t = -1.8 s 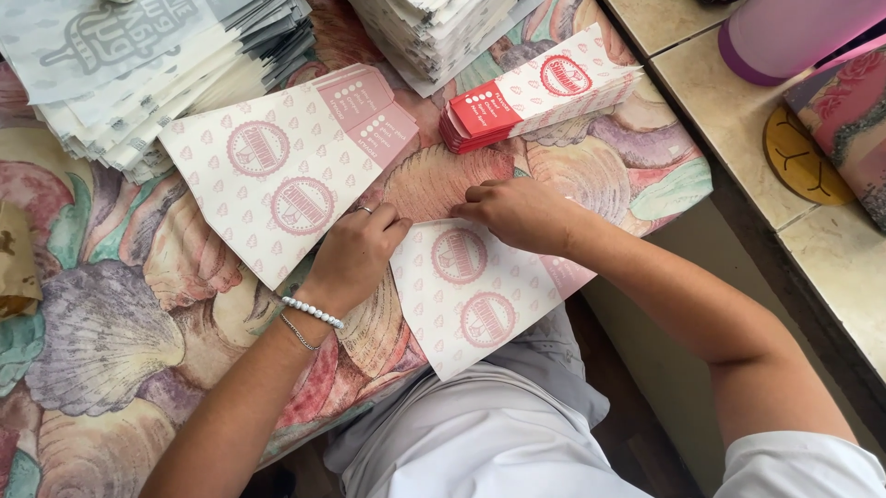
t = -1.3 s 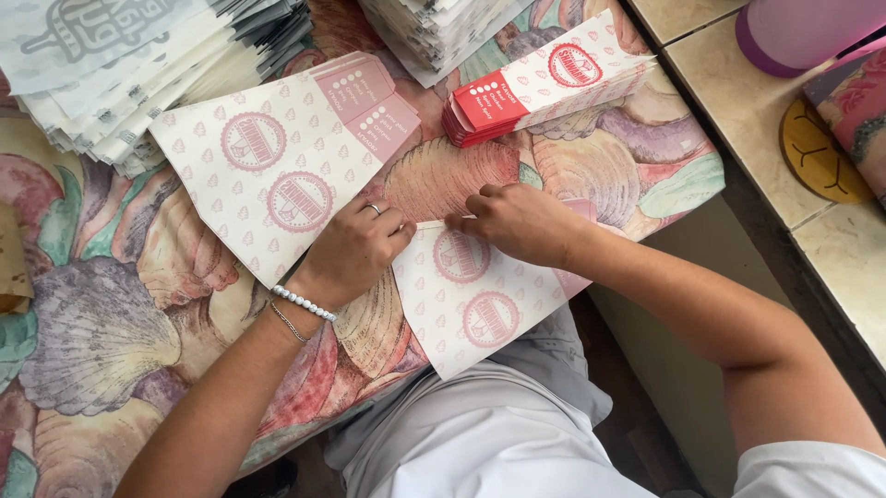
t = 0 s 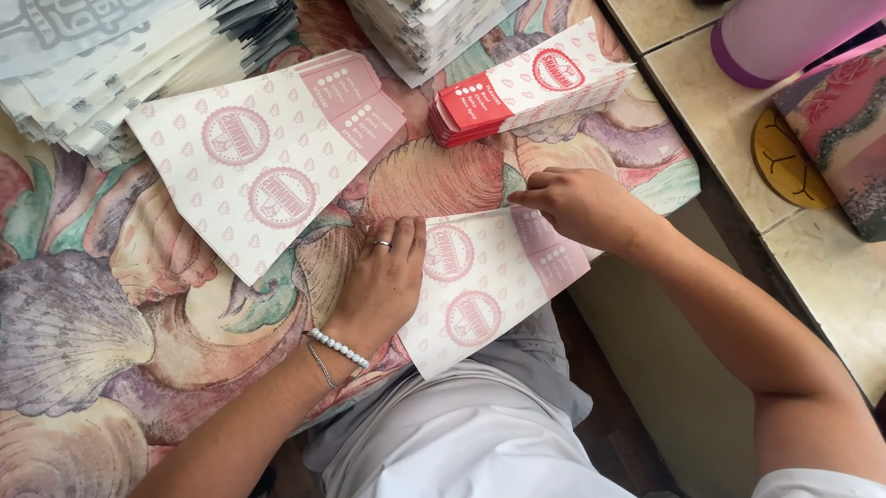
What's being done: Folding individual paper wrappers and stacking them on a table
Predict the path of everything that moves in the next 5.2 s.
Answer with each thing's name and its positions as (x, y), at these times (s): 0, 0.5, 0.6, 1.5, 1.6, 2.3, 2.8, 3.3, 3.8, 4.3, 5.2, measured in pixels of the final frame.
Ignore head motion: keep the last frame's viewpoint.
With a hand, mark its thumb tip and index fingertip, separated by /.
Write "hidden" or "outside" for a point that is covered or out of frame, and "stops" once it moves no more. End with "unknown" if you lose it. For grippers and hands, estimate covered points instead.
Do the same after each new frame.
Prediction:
red and white printed paper wrapper: (478, 277) (478, 278) (477, 279) (479, 279) (480, 276) (490, 273) (501, 273) (504, 272) (504, 273) (477, 275) (479, 277)
left hand: (412, 260)/(419, 220) (419, 259)/(441, 217) (421, 258)/(443, 219) (446, 263)/(453, 232) (452, 261)/(451, 234) (458, 250)/(480, 213) (479, 248)/(493, 210) (482, 245)/(504, 207) (487, 243)/(498, 208) (437, 262)/(411, 220) (445, 267)/(427, 219)
right hand: (541, 208)/(522, 207) (532, 219)/(506, 217) (531, 218)/(501, 216) (540, 218)/(526, 214) (538, 217)/(533, 216) (549, 221)/(546, 218) (548, 223)/(536, 212) (551, 227)/(534, 206) (537, 234)/(520, 209) (533, 238)/(511, 211) (529, 238)/(511, 210)

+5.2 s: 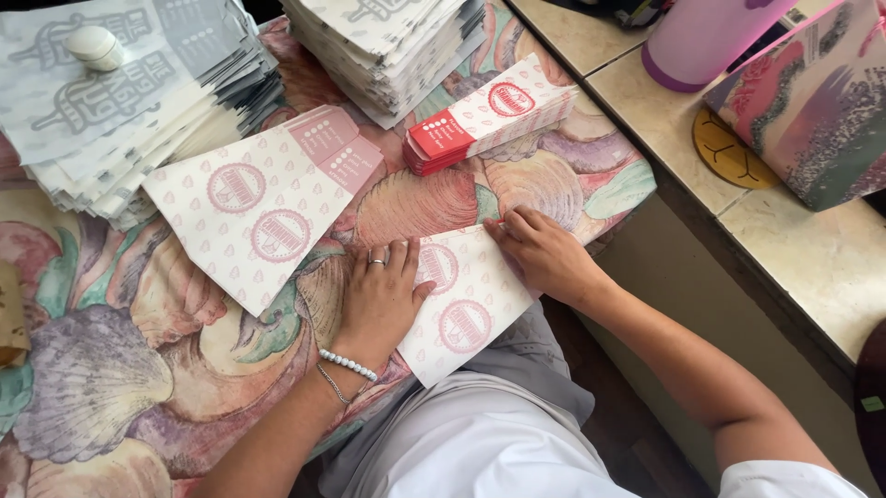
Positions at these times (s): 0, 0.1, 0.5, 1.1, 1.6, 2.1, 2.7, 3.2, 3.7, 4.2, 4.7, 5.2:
red and white printed paper wrapper: (468, 288) (469, 285) (468, 288) (474, 288) (476, 285) (492, 217) (456, 209) (482, 232) (479, 217) (482, 226) (493, 236) (491, 243)
left hand: (436, 282)/(415, 241) (436, 283)/(417, 241) (439, 280)/(436, 238) (456, 266)/(447, 244) (456, 255)/(448, 223) (429, 228)/(427, 224) (410, 281)/(418, 258) (397, 244)/(388, 229) (383, 251)/(387, 244) (388, 266)/(393, 258) (426, 306)/(433, 298) (422, 307)/(428, 303)
right hand: (509, 247)/(489, 224) (510, 248)/(491, 224) (511, 246)/(490, 222) (514, 253)/(463, 226) (536, 229)/(528, 165) (548, 229)/(554, 150) (499, 193)/(508, 184) (463, 212)/(450, 196) (454, 271)/(456, 274) (447, 323)/(436, 318) (472, 321)/(442, 320) (461, 294)/(456, 291)

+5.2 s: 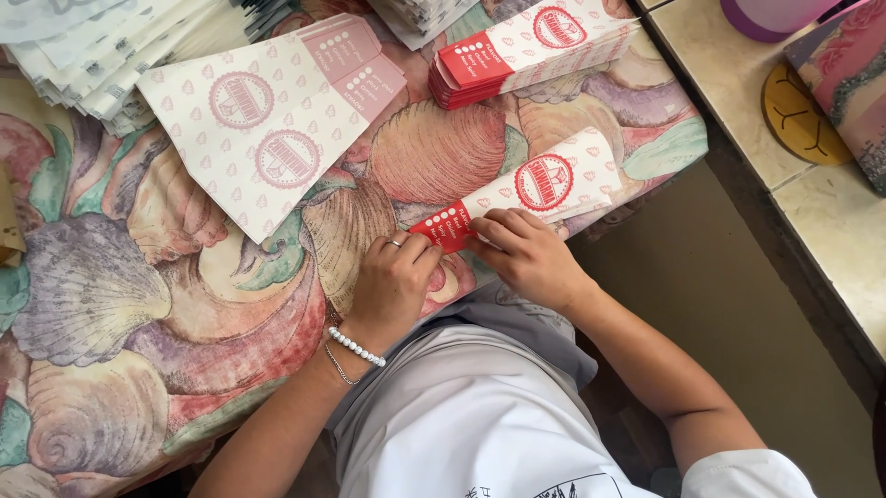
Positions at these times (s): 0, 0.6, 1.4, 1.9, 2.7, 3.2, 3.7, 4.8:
left hand: (432, 256)/(439, 252) (430, 256)/(443, 237) (439, 263)/(454, 242) (432, 258)/(442, 246) (433, 262)/(440, 249) (432, 261)/(436, 252) (433, 263)/(439, 254) (442, 262)/(454, 242)
right hand: (476, 246)/(471, 242) (473, 249)/(471, 246) (489, 244)/(490, 244) (494, 244)/(494, 243) (506, 244)/(505, 241) (558, 228)/(556, 225) (571, 226)/(576, 227) (560, 228)/(555, 227)

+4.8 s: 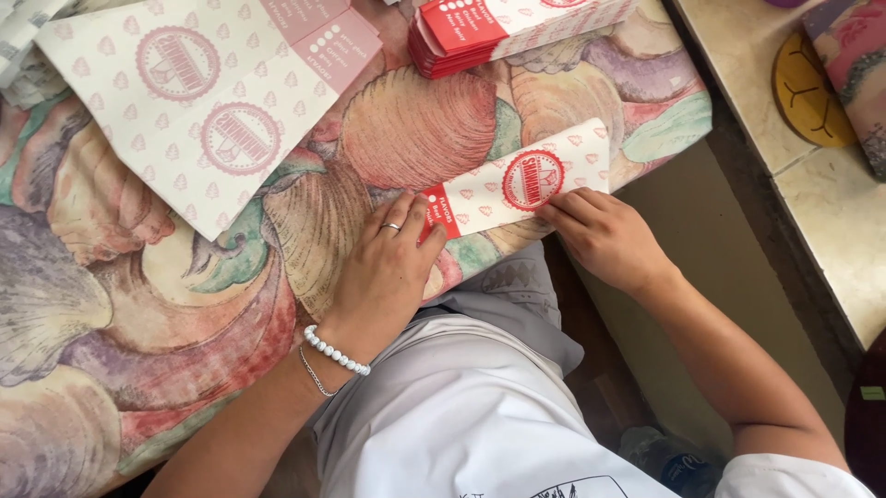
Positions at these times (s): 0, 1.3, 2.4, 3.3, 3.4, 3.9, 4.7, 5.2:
red and white printed paper wrapper: (501, 191) (518, 174) (502, 188) (498, 184) (496, 180) (502, 190) stops
left hand: (425, 253)/(438, 231) (434, 246)/(438, 234) (446, 265)/(474, 229) (461, 229)/(477, 220) (461, 227)/(481, 217) (456, 266)/(514, 220) (467, 237)/(514, 219) (415, 259)/(431, 242)
right hand: (553, 217)/(547, 214) (468, 204)/(450, 188) (566, 216)/(551, 206) (507, 189)/(499, 160) (479, 188)/(477, 164) (596, 125)/(604, 109) (574, 226)/(546, 210) (574, 234)/(542, 217)

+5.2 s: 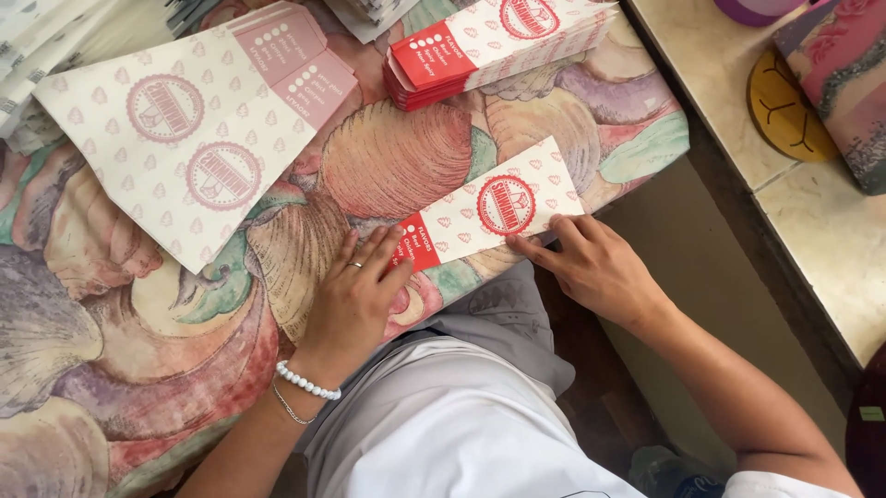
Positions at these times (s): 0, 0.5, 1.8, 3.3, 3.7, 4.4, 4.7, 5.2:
red and white printed paper wrapper: (478, 214) (482, 216) (508, 8) (491, 29) stops
left hand: (395, 284)/(410, 266) (388, 286)/(425, 253) (445, 125)/(434, 24) (243, 248)/(167, 162) (219, 230)/(143, 223) (198, 215)/(164, 186) (175, 213)/(150, 192) (202, 215)/(173, 194)
right hand: (555, 254)/(521, 238) (558, 244)/(533, 236) outside (250, 204)/(244, 194) (250, 162)/(250, 151) (254, 139)/(270, 134) (236, 216)/(211, 186) (238, 190)/(219, 176)

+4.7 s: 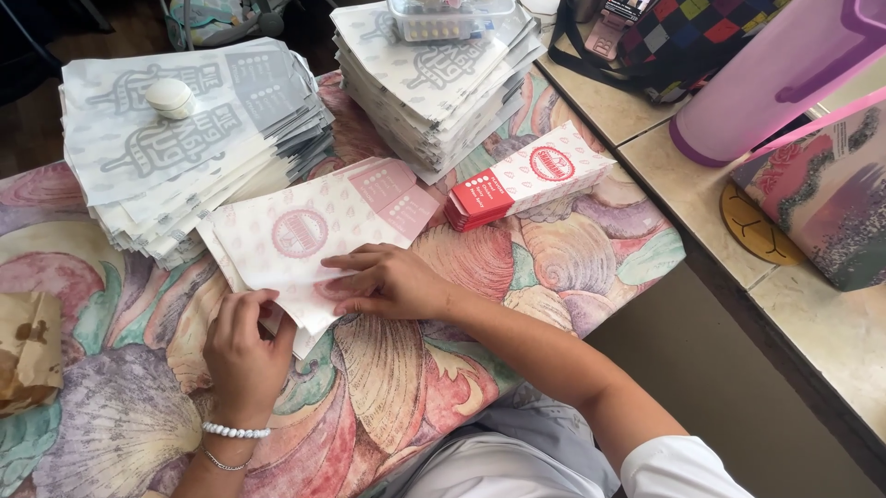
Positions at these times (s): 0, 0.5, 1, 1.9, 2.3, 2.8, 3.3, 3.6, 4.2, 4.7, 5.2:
pink and white printed paper wrapper: (321, 242) (321, 240) (325, 240) (324, 241) (324, 242) (322, 242) (399, 88) (493, 272) (524, 270) (516, 282) (514, 271)
left hand: (285, 312)/(273, 296) (314, 313)/(293, 297) (301, 305)/(285, 290) (308, 297)/(300, 296) (304, 290)/(300, 292) (296, 297)/(284, 283) (342, 295)/(326, 275) (446, 273)/(434, 259) (465, 282)/(453, 248) (455, 276)/(450, 267) (448, 275)/(446, 265)
right hand: (342, 313)/(324, 290) (340, 293)/(326, 282) (334, 275)/(339, 268) (336, 287)/(341, 277) (336, 285)/(338, 277) (335, 263)/(328, 222) (482, 81)/(491, 88) (486, 361)/(465, 355) (593, 279)/(641, 237) (598, 289)/(645, 249) (590, 289)/(635, 250)

